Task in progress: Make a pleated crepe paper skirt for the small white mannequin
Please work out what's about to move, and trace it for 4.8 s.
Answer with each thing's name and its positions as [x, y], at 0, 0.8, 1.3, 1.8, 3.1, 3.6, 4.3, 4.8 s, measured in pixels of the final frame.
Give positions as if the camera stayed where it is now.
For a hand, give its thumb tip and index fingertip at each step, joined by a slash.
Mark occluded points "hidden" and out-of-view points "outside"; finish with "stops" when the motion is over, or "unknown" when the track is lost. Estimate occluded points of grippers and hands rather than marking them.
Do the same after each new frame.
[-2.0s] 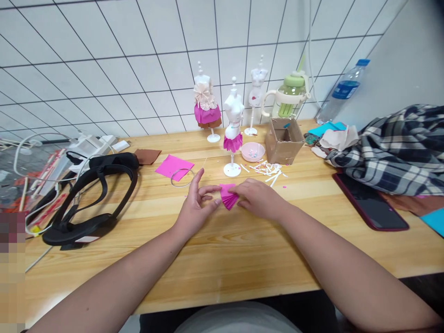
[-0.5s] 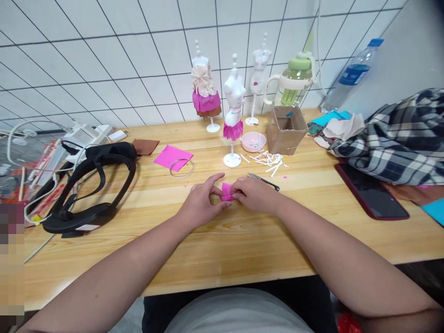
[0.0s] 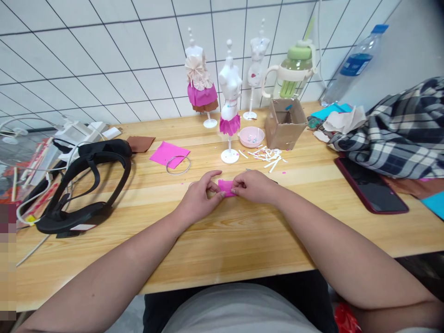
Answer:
small pleated pink crepe paper piece: [226, 188] [228, 187] [224, 186] [225, 184] [222, 197] [217, 197] stops
left hand: [224, 194]/[222, 174] [222, 190]/[218, 162] [221, 189]/[217, 161] [221, 191]/[227, 176] [224, 192]/[218, 169] [225, 195]/[219, 173] [224, 194]/[215, 171] [224, 193]/[214, 171]
right hand: [236, 189]/[236, 194] [238, 190]/[233, 183] [233, 189]/[231, 191] [234, 192]/[232, 189] [227, 192]/[223, 186] [227, 195]/[225, 197] [248, 171]/[243, 172] [252, 166]/[249, 168]

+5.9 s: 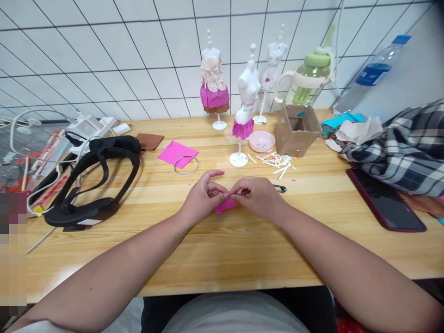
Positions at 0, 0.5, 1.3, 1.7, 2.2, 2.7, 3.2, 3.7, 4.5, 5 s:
small pleated pink crepe paper piece: [225, 204] [227, 201] [230, 199] [232, 200] [232, 200] [233, 197] [233, 199] [234, 200] [233, 188] [230, 194]
left hand: [233, 195]/[223, 175] [233, 195]/[223, 172] [227, 195]/[222, 172] [225, 195]/[226, 175] [224, 196]/[229, 174] [223, 196]/[230, 172] [224, 197]/[235, 172] [229, 206]/[239, 174] [214, 178]/[198, 147] [228, 199]/[231, 166]
right hand: [235, 195]/[229, 196] [235, 195]/[233, 197] [239, 193]/[237, 193] [238, 194]/[237, 194] [241, 194]/[237, 195] [243, 194]/[235, 189] [244, 193]/[238, 196] [245, 191]/[239, 194] [240, 186]/[241, 186] [238, 196]/[238, 198]

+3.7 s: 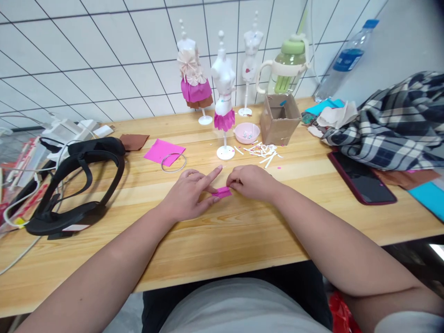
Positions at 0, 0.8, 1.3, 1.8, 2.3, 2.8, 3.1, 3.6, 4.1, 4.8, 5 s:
small pleated pink crepe paper piece: [222, 192] [221, 181] [218, 187] stops
left hand: [217, 199]/[223, 166] [199, 172]/[180, 143] [216, 192]/[216, 159] [216, 191]/[215, 161] [213, 188]/[216, 164] [213, 187]/[215, 161] [214, 186]/[212, 158] [220, 194]/[222, 169] [216, 190]/[219, 169] stops
right hand: [233, 183]/[227, 186] [227, 179]/[229, 179] [226, 189]/[226, 190] [225, 187]/[225, 188] [227, 185]/[229, 189] [226, 185]/[229, 187] [226, 187]/[224, 186] [227, 187]/[225, 188] [227, 193]/[225, 191] [227, 186]/[223, 188] [228, 186]/[224, 189]

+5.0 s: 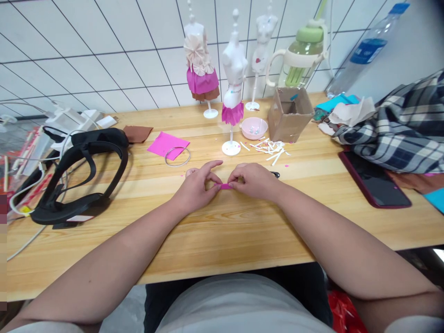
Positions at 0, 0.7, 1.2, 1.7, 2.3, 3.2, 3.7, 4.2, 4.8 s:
black thread snips: [275, 174] [275, 174] [253, 167] [237, 169] [236, 182] [238, 176] [238, 175] [238, 173] [239, 171]
left hand: [220, 186]/[222, 163] [221, 187]/[224, 163] [218, 183]/[215, 158] [216, 182]/[210, 155] [215, 184]/[214, 157] [216, 185]/[216, 159] [215, 185]/[212, 155] [215, 184]/[210, 153] [217, 186]/[215, 156]
right hand: [232, 183]/[229, 185] [231, 184]/[229, 186] [248, 170]/[252, 170] [231, 159]/[233, 171] [225, 162]/[230, 176] [227, 161]/[228, 175] [228, 161]/[229, 175] [229, 161]/[230, 174] [231, 159]/[230, 172]

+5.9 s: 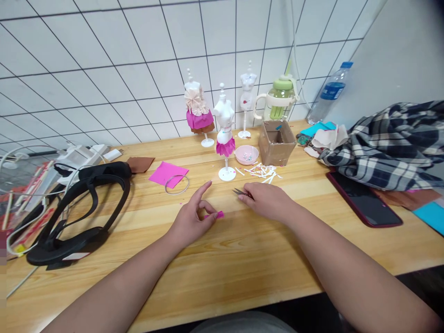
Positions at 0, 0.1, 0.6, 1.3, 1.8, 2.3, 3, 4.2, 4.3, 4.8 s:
black thread snips: [247, 195] [250, 198] [249, 204] stops
left hand: [217, 213]/[209, 182] [217, 213]/[209, 182] [220, 215]/[211, 184] [219, 214]/[210, 183] [219, 214]/[210, 183] [219, 210]/[208, 183] [220, 209]/[211, 186] [220, 215]/[214, 186] [220, 216]/[215, 187] [220, 218]/[218, 189]
right hand: [239, 196]/[248, 200] [244, 202]/[252, 200] [239, 192]/[237, 188] [241, 189]/[238, 188] [241, 191]/[240, 194] [218, 212]/[217, 209] [219, 209]/[226, 200] [221, 214]/[222, 213] [221, 215]/[222, 214] [226, 216]/[223, 216]

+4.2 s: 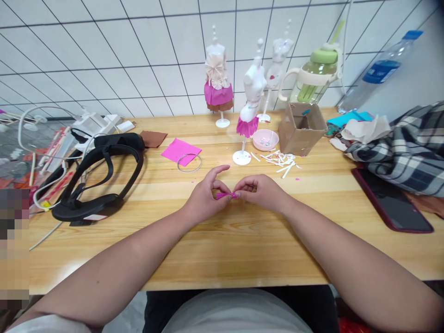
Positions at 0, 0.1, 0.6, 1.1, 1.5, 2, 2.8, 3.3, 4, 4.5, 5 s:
left hand: [233, 197]/[229, 167] [233, 198]/[230, 168] [232, 200]/[232, 170] [230, 198]/[237, 178] [229, 197]/[234, 176] [231, 194]/[230, 172] [231, 198]/[234, 177] [228, 198]/[229, 189] [227, 202]/[225, 199] [224, 192]/[216, 185] [231, 191]/[217, 182]
right hand: [234, 196]/[234, 195] [234, 197]/[235, 197] [238, 198]/[235, 199] [238, 199]/[236, 197] [239, 196]/[235, 185] [241, 189]/[237, 185] [244, 196]/[240, 197] [244, 195]/[243, 200] [253, 198]/[238, 199] [252, 186]/[240, 181] [240, 194]/[233, 172]

